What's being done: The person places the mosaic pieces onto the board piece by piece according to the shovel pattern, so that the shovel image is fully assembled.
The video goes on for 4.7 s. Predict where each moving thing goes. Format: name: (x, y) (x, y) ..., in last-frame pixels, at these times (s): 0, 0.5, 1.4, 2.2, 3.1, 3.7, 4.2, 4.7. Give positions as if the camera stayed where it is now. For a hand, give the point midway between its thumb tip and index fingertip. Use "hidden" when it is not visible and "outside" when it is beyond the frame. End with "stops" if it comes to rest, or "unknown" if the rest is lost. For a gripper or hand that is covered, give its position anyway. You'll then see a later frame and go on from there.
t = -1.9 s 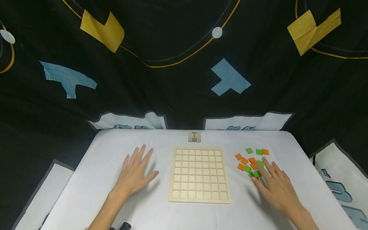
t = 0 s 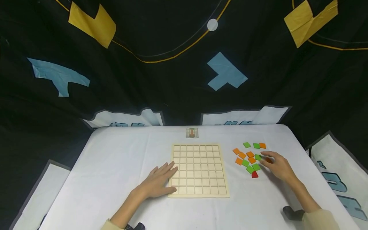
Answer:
green square tile: (258, 157) (258, 158) (247, 151) (216, 148) (204, 147) stops
right hand: (255, 157) (253, 158) (242, 151) (212, 147) (200, 146) stops

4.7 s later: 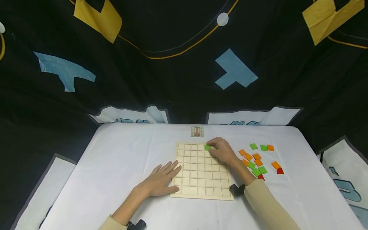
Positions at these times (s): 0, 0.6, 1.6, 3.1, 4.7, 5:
green square tile: (254, 146) (254, 146) (254, 146) (228, 140) (202, 147) (201, 148)
right hand: (204, 146) (226, 142) (249, 146) (224, 139) (198, 146) (197, 147)

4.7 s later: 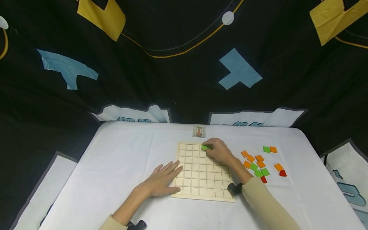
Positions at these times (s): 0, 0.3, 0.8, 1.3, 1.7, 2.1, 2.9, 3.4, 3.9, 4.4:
right hand: (200, 146) (198, 147) (198, 147) (198, 147) (200, 145) (212, 143) (248, 143) (259, 146) (262, 148) (261, 149)

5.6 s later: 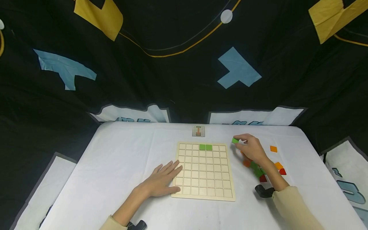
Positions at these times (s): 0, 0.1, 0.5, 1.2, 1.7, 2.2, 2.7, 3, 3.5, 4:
green square tile: (235, 141) (231, 141) (214, 143) (200, 145) (198, 146) stops
right hand: (230, 140) (225, 140) (208, 142) (194, 144) (192, 145) (191, 146) (190, 146) (193, 146) (209, 148) (231, 154)

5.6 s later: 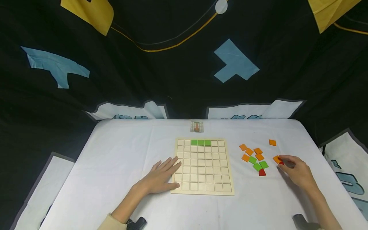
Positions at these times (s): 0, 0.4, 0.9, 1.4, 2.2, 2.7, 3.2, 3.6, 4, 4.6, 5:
orange square tile: (277, 159) (277, 159) (277, 160) (276, 159) (267, 153) (239, 143) (209, 146) (202, 148) stops
right hand: (273, 161) (273, 162) (273, 162) (272, 161) (262, 154) (235, 144) (206, 145) (198, 148) stops

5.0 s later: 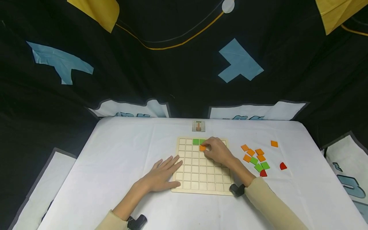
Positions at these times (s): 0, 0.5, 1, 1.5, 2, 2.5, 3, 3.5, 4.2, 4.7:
orange square tile: (274, 144) (274, 144) (274, 144) (274, 144) (274, 144) (274, 143) (274, 144) (270, 142) (243, 143) (222, 144)
right hand: (198, 147) (201, 145) (220, 141) (250, 141) (270, 139) (270, 142) (270, 143) (265, 141) (237, 143) (217, 144)

